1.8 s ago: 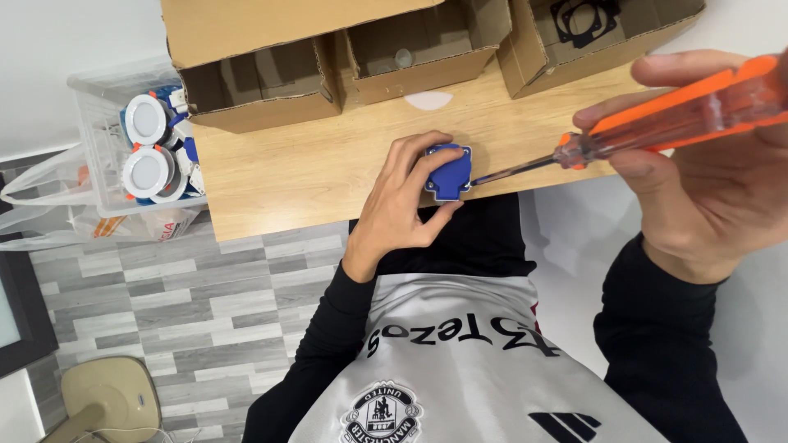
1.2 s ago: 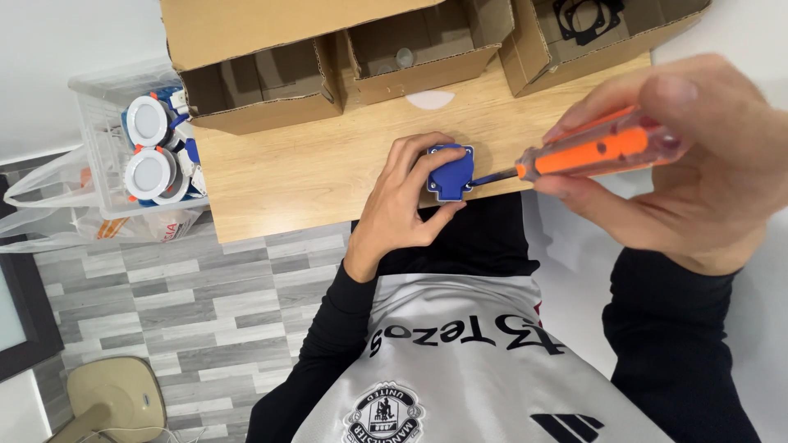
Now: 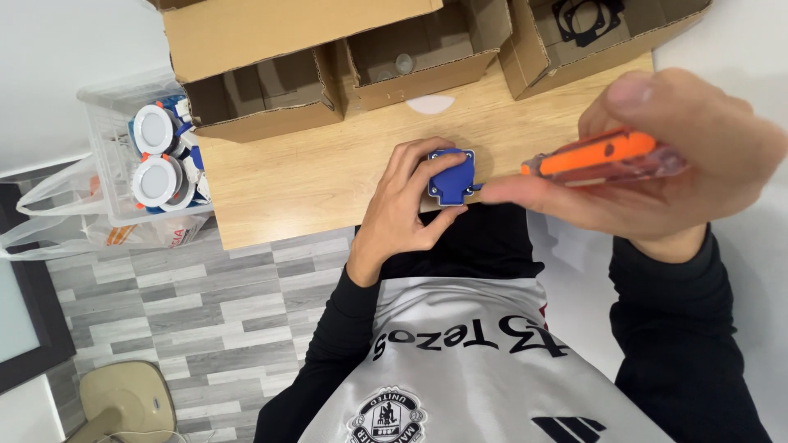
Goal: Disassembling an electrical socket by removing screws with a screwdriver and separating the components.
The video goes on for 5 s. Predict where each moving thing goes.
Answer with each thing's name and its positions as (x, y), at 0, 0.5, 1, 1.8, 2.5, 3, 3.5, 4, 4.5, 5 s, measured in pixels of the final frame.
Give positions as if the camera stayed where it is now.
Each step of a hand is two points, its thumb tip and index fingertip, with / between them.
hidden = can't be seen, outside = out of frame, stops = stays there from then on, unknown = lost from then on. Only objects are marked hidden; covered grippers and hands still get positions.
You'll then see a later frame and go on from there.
orange-handled screwdriver: (579, 161) (581, 181) (579, 165) (580, 164) (562, 163) (567, 158) (572, 168) (570, 172) (577, 204) (564, 176)
right hand: (495, 200)/(607, 78) (579, 215)/(601, 134) (507, 217)/(592, 100) (491, 194)/(583, 103) (543, 196)/(562, 131) (491, 207)/(573, 106) (559, 199)/(563, 134) (484, 207)/(552, 130) (592, 205)/(570, 170) (489, 209)/(554, 132)

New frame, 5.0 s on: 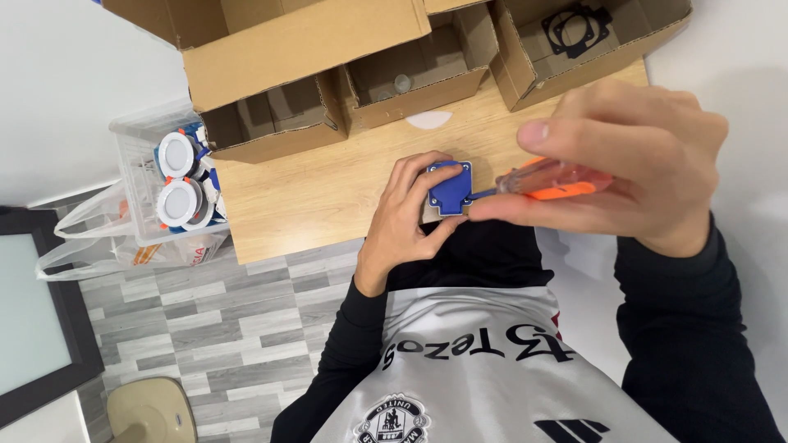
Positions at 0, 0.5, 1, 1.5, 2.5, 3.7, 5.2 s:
orange-handled screwdriver: (544, 180) (544, 179) (534, 178) (647, 181) outside outside (503, 19)
white electrical socket with blue cover: (448, 190) (448, 189) (449, 190) (448, 190) outside outside outside
left hand: (465, 213)/(458, 170) (466, 214)/(459, 169) (467, 215)/(460, 171) (465, 216)/(456, 172) (344, 6)/outside (326, 9)/outside (343, 53)/outside
right hand: (477, 214)/(530, 139) (566, 187)/(529, 131) (478, 197)/(528, 140) (558, 183)/(702, 116) (430, 37)/outside (439, 42)/outside (409, 13)/outside

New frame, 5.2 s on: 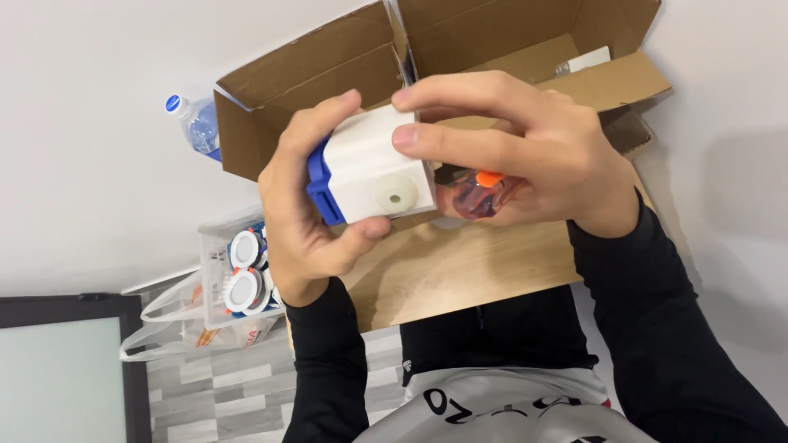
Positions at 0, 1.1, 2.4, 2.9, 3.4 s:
orange-handled screwdriver: (477, 194) (505, 162) (555, 177) hidden hidden
white electrical socket with blue cover: (372, 166) (401, 177) (424, 169) (500, 146) (378, 171)
left hand: (382, 223)/(352, 102) (410, 221)/(362, 135) (431, 225)/(373, 119) unknown
right hand: (422, 191)/(410, 137) (451, 246)/(437, 98) (469, 202)/(471, 109) (658, 107)/(650, 102) (536, 168)/(556, 148)

